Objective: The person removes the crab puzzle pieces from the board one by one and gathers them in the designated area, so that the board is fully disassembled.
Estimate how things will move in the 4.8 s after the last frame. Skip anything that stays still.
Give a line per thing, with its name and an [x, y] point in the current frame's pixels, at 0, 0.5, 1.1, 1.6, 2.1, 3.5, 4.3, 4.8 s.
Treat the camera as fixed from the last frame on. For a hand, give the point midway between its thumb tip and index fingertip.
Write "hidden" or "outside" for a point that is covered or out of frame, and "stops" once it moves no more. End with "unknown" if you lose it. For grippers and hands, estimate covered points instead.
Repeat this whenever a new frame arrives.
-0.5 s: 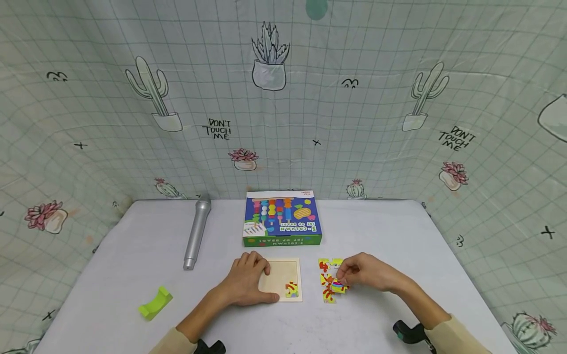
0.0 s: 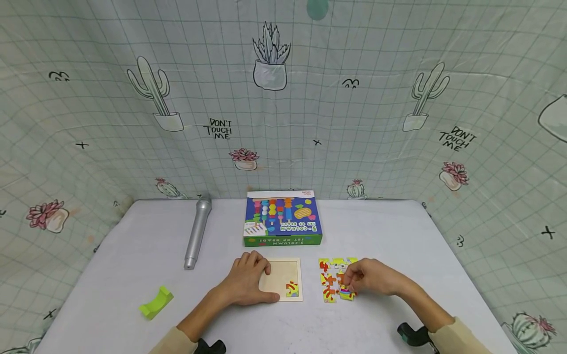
yellow puzzle piece with red crab legs: [292, 289] [292, 289] [292, 289] [292, 289] [292, 289] [292, 289] [311, 283] [354, 281]
right hand: [347, 285] [349, 288] [349, 287] [346, 283] [309, 285] [296, 283] [315, 276] [354, 281]

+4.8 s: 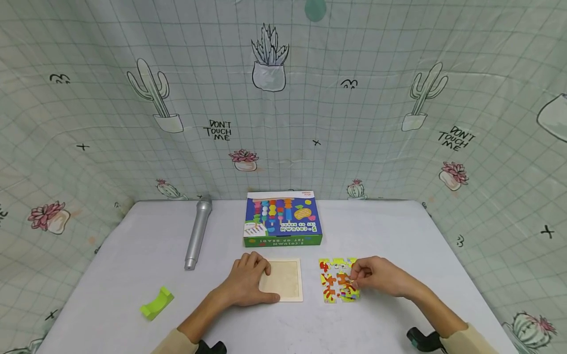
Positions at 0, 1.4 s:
yellow puzzle piece with red crab legs: [353, 281] [362, 294]

